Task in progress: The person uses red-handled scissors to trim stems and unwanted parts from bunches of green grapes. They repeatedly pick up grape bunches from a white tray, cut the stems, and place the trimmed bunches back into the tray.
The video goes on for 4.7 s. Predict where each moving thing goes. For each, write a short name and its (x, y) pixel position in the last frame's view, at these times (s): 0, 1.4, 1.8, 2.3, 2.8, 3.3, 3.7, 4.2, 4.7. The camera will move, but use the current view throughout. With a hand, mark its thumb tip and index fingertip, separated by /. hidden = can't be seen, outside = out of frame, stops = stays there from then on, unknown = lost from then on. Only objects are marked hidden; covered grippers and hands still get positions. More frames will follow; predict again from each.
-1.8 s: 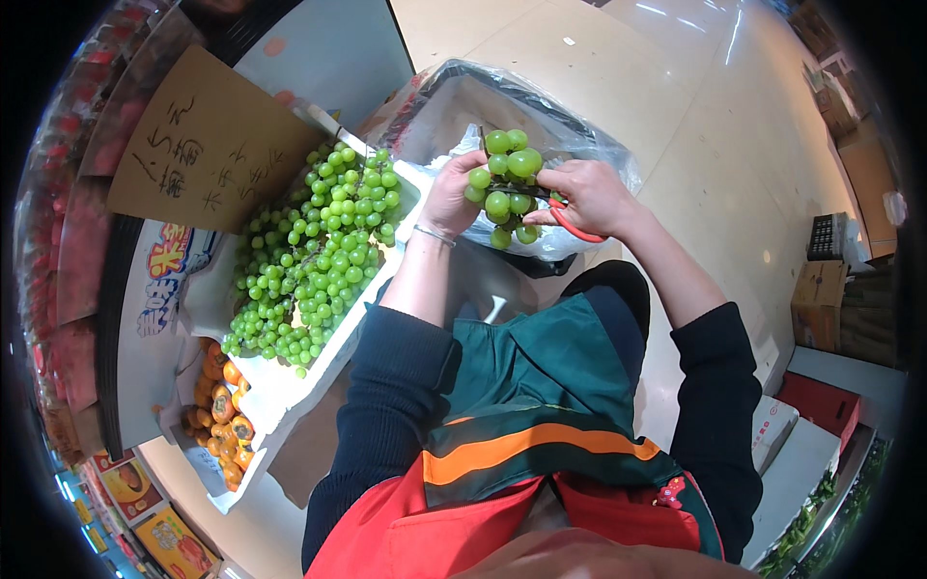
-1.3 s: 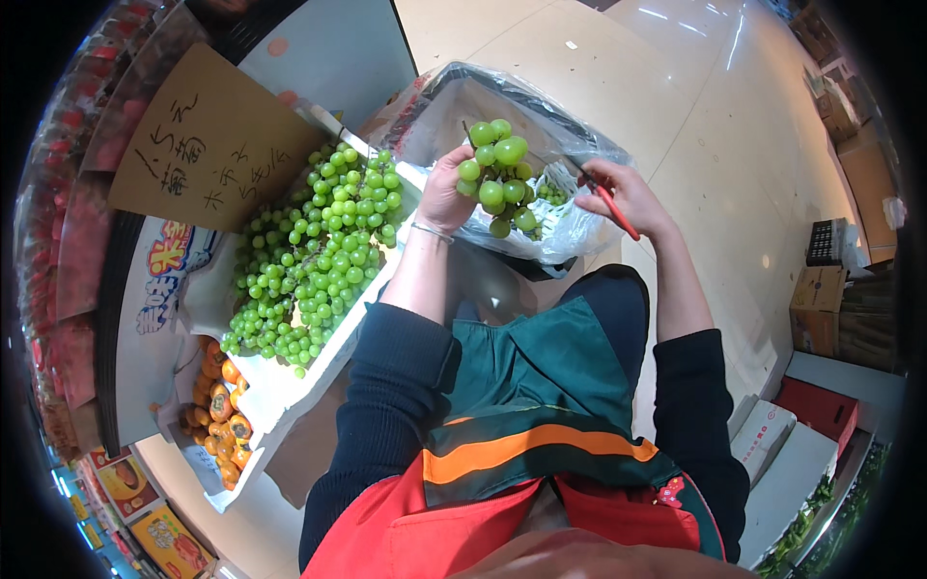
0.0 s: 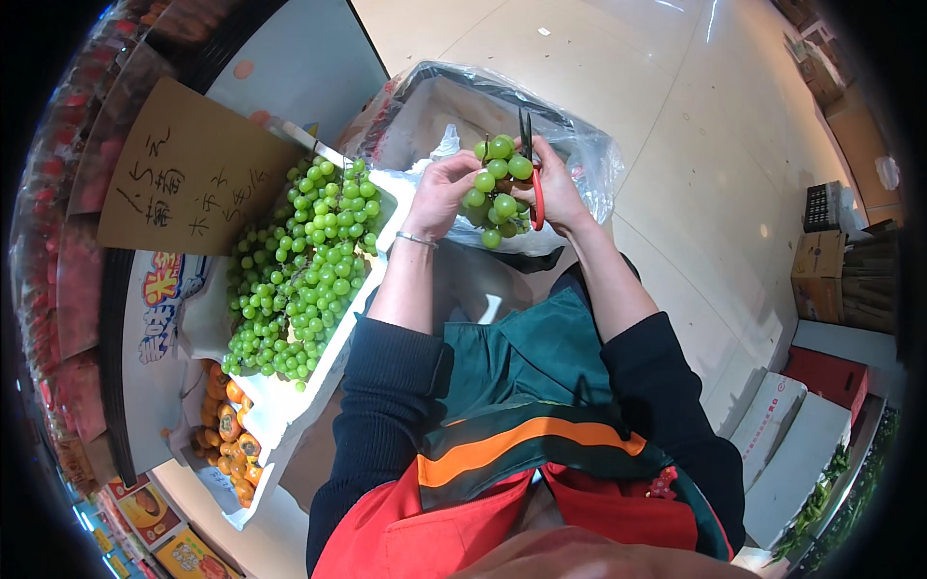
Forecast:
red-handled scissors: (533, 171) (572, 162) (563, 164) (561, 166) (557, 167) (557, 169) (554, 171) (537, 176) (483, 218)
small bunch of green grapes: (497, 185) (201, 270) (197, 305) (230, 302) stops
large bunch of yellow-green grapes: hidden hidden (267, 246) (267, 246) (267, 246) (257, 250) (233, 263) (208, 241) (290, 222)
left hand: (484, 176)/(486, 174) (194, 268)/(191, 259) (191, 306)/(192, 309) (217, 302)/(216, 305) (248, 228)/(235, 224) (237, 233)/(232, 233) (206, 268)/(206, 264) (151, 259)/(154, 247) (155, 234)/(162, 236)
right hand: (501, 189)/(509, 146) (554, 158)/(560, 150) (546, 161)/(551, 157) (544, 165)/(550, 159) (541, 165)/(546, 158) (540, 167)/(545, 160) (537, 168)/(541, 161) (519, 170)/(522, 165) (495, 192)/(441, 203)

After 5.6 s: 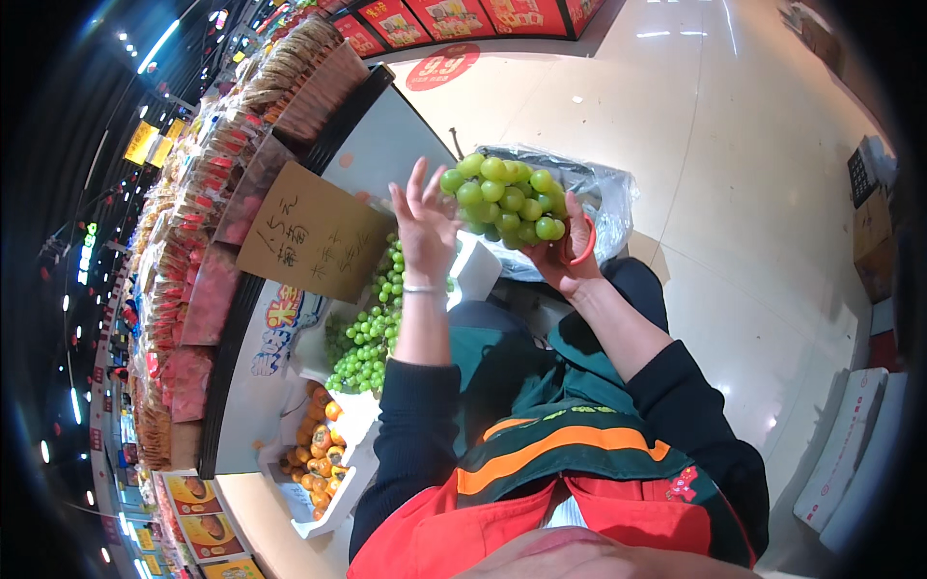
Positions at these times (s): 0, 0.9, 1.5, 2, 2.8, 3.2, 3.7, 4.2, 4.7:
red-handled scissors: (575, 240) (535, 167) (542, 190) (544, 200) (555, 192) (563, 184) (556, 196) (554, 200) (563, 211)
large bunch of yellow-green grapes: (504, 198) (506, 215) (520, 242) (525, 246) (538, 231) (537, 235) (536, 243) stops
left hand: (398, 184)/(430, 160) (474, 204)/(504, 197) (494, 214)/(520, 216) (504, 216)/(530, 223) (511, 208)/(537, 212) (514, 212)/(535, 212) (518, 219)/(533, 212) (514, 217)/(536, 219) (524, 222)/(542, 230)
right hand: (572, 192)/(531, 185) (530, 174)/(522, 155) (545, 195)/(530, 185) (547, 204)/(532, 194) (559, 201)/(542, 187) (567, 192)/(549, 178) (562, 200)/(545, 190) (556, 202)/(543, 193) (563, 215)/(554, 201)

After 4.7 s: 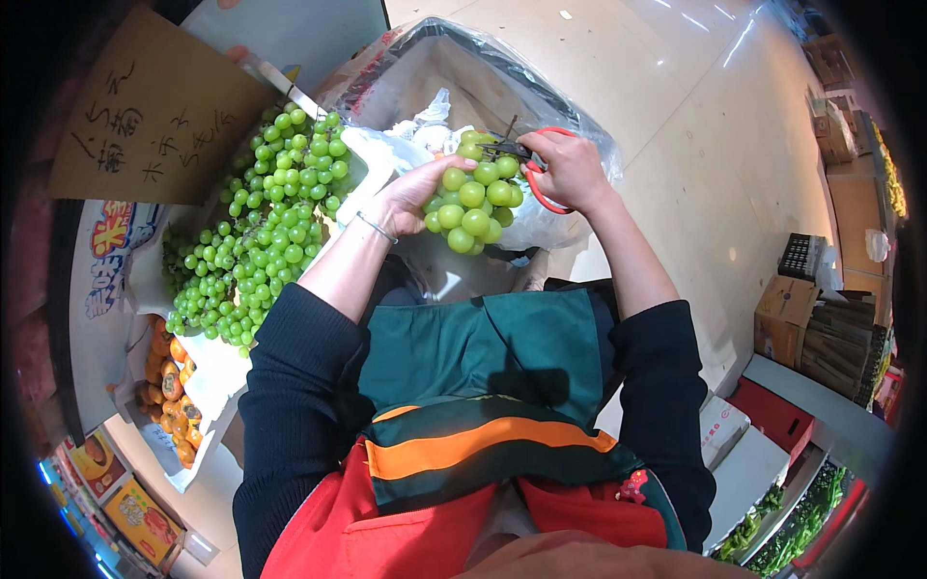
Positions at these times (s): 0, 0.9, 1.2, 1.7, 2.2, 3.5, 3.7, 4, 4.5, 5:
red-handled scissors: (530, 161) (532, 171) (575, 146) (574, 182) (554, 188) (529, 200) (524, 197) (518, 197) (544, 191) (578, 159)
large bunch of yellow-green grapes: (474, 193) (475, 191) (473, 178) (474, 169) (474, 165) (464, 139) (464, 140) (463, 139) (465, 142) (440, 150)
left hand: (474, 162)/(489, 174) (475, 168)/(484, 171) (462, 152)/(484, 157) (464, 162)/(470, 122) (467, 160)/(464, 115) (477, 152)/(444, 103) (479, 155)/(444, 104) (478, 155)/(444, 104) (465, 144)/(445, 101) (380, 114)/(456, 108)
right hand: (527, 166)/(523, 143) (526, 170)/(531, 153) (544, 138)/(554, 130) (544, 177)/(541, 169) (529, 189)/(529, 191) (511, 176)/(507, 211) (507, 175)/(504, 209) (503, 174)/(499, 209) (539, 184)/(513, 182) (590, 133)/(556, 146)

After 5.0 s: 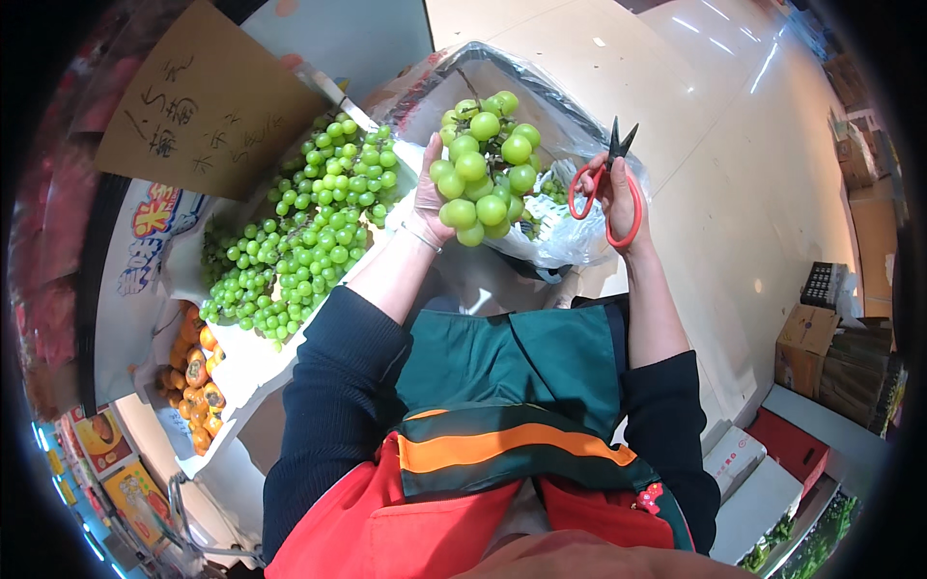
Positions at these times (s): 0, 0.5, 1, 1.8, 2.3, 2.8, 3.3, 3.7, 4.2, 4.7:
red-handled scissors: (610, 181) (586, 203) (549, 209) (550, 215) (551, 214) (548, 212) (583, 190) (581, 201) (585, 214) (583, 220)
large bunch of yellow-green grapes: (485, 166) (465, 162) (457, 147) (480, 156) (483, 157) (488, 160) (483, 162) (489, 190) (492, 203) (494, 208)
left hand: (432, 130)/(501, 129) (403, 132)/(487, 123) (410, 130)/(472, 119) (467, 164)/(480, 128) (471, 164)/(477, 127) (480, 153)/(478, 122) (456, 145)/(491, 140) (457, 150)/(504, 155) (468, 159)/(503, 162) (475, 162)/(507, 168)
right hand: (621, 157)/(591, 169) (552, 198)/(562, 183) (522, 208)/(542, 187) (542, 213)/(552, 199) (545, 211)/(554, 196) (538, 200)/(551, 197) (552, 196)/(573, 176) (552, 212)/(574, 178) (561, 228)/(576, 195) (556, 229)/(573, 211)

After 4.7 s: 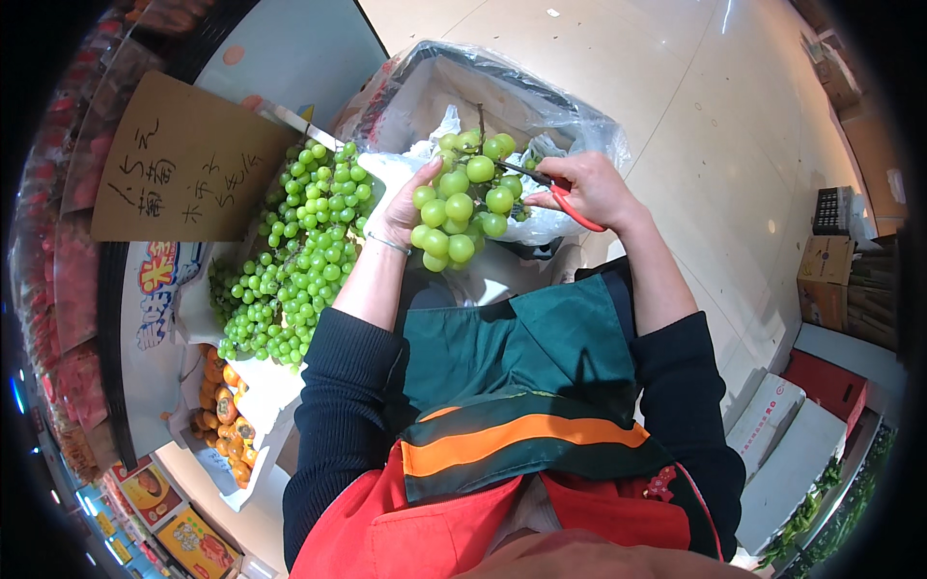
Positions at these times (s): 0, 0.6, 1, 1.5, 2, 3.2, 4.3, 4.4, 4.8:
red-handled scissors: (556, 190) (549, 195) (577, 161) (570, 158) (560, 191) (543, 195) (555, 170) stops
large bunch of yellow-green grapes: (465, 197) (463, 196) (460, 191) (448, 197) (450, 199) (463, 166) (231, 247) (231, 243) (211, 283)
left hand: (435, 157)/(471, 155) (434, 156)/(467, 155) (421, 158)/(458, 151) (403, 177)/(456, 158) (410, 200)/(457, 153) (466, 187)/(448, 124) (206, 255)/(210, 256) (208, 251)/(214, 256) (188, 292)/(199, 273)
right hand: (530, 205)/(544, 182) (521, 207)/(539, 188) (557, 176)/(549, 154) (535, 165)/(541, 159) (532, 208)/(540, 189) (520, 179)/(529, 211) (536, 145)/(534, 166) stops

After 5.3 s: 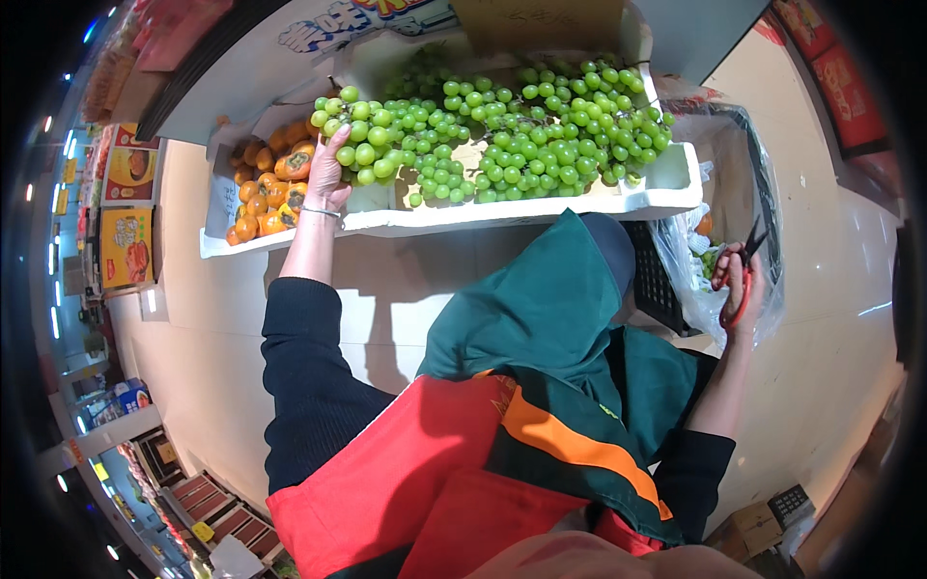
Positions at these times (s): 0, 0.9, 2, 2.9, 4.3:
red-handled scissors: (742, 275) (531, 131) (595, 153) stops
large bunch of yellow-green grapes: (358, 135) (472, 131) (549, 119) (559, 118) (551, 121)
bunch of darker green grapes: (427, 156) (427, 156) (431, 149) (419, 110) (414, 123)
left hand: (348, 126)/(345, 112) (476, 137)/(452, 89) (413, 137)/(413, 136) (408, 63)/(400, 61) (417, 171)/(418, 168)
right hand: (732, 253)/(728, 248) (508, 104)/(500, 103) (594, 112)/(560, 95) (601, 111)/(571, 95) (603, 110)/(569, 97)

